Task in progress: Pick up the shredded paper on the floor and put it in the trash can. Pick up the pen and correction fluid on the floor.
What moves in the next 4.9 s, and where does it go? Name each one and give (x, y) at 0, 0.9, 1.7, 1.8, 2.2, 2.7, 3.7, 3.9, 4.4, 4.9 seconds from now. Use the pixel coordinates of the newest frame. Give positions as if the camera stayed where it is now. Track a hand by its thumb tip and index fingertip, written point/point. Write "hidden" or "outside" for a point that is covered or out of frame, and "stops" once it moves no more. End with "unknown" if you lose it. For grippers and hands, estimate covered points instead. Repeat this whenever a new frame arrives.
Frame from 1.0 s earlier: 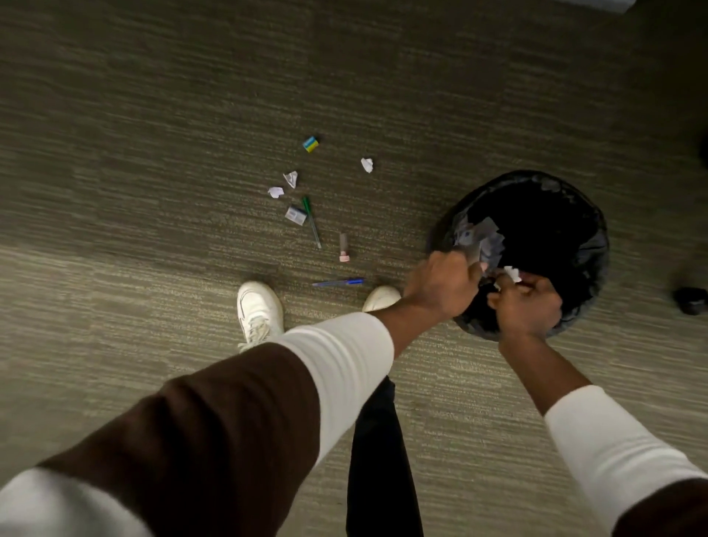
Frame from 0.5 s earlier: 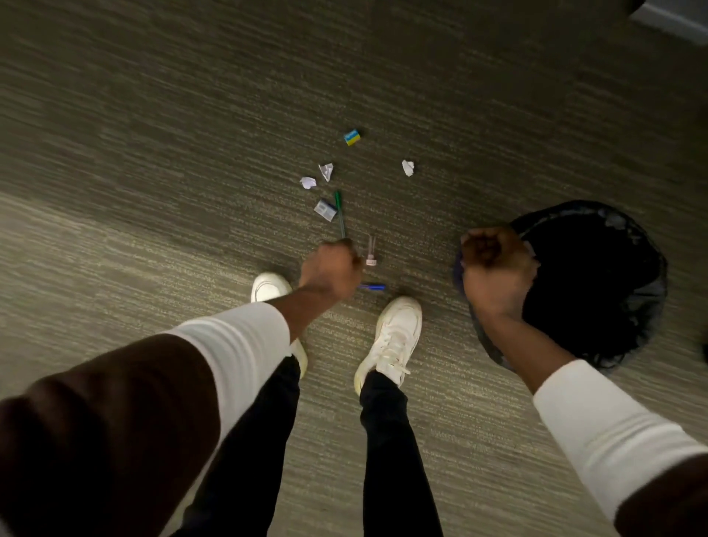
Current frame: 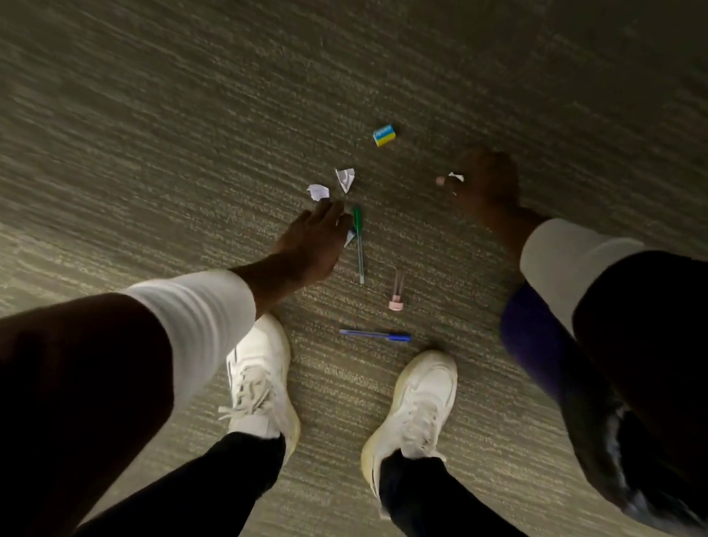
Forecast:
blue pen: (376, 334) (376, 334) (376, 334) (376, 334) (376, 334) (376, 334) (376, 334) (391, 337) (371, 313) (358, 224)
pink-capped correction fluid bottle: (397, 291) (397, 291) (397, 291) (397, 291) (397, 291) (397, 291) (397, 291) (395, 302) (397, 276) (428, 274)
small blue and yellow wrapper: (384, 135) (369, 139) (401, 227) (425, 255) (625, 362) hidden hidden hidden hidden hidden
small white printed wrapper: (348, 237) hidden hidden hidden (559, 340) outside hidden hidden hidden hidden
crumpled white paper scrap: (319, 192) (315, 191) (328, 242) (345, 257) hidden hidden hidden hidden hidden hidden
triangular white paper scrap: (345, 179) (345, 179) (388, 226) (408, 253) (591, 372) outside hidden hidden hidden hidden
left hand: (331, 247)/(340, 218) (311, 221)/(315, 199) (311, 241)/(322, 236) (325, 258)/(338, 248) (567, 359)/(571, 359) outside (365, 345)/(363, 333) (374, 331)/(380, 319) (361, 323)/(364, 309) (359, 238)/(351, 238)
right hand: (437, 182)/(460, 171) (334, 151)/(379, 127) (390, 229)/(396, 223) (410, 255)/(416, 250) (614, 348)/(625, 340) outside (428, 327)/(407, 304) (403, 305)/(385, 287) (404, 285)/(408, 269) (419, 285)/(434, 279)

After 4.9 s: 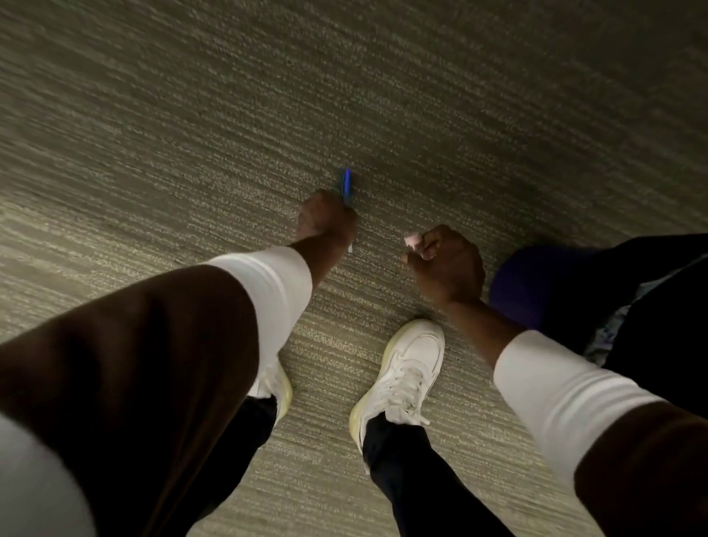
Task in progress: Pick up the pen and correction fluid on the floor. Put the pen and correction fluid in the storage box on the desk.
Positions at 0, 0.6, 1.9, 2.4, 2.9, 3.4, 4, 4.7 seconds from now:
blue pen: (346, 193) (360, 204) hidden hidden hidden hidden hidden hidden
green pen: (350, 210) (368, 206) hidden hidden hidden hidden hidden hidden
left hand: (346, 206)/(338, 207) (360, 216)/(350, 218) unknown
right hand: (405, 253)/(420, 247) (417, 257)/(436, 255) unknown

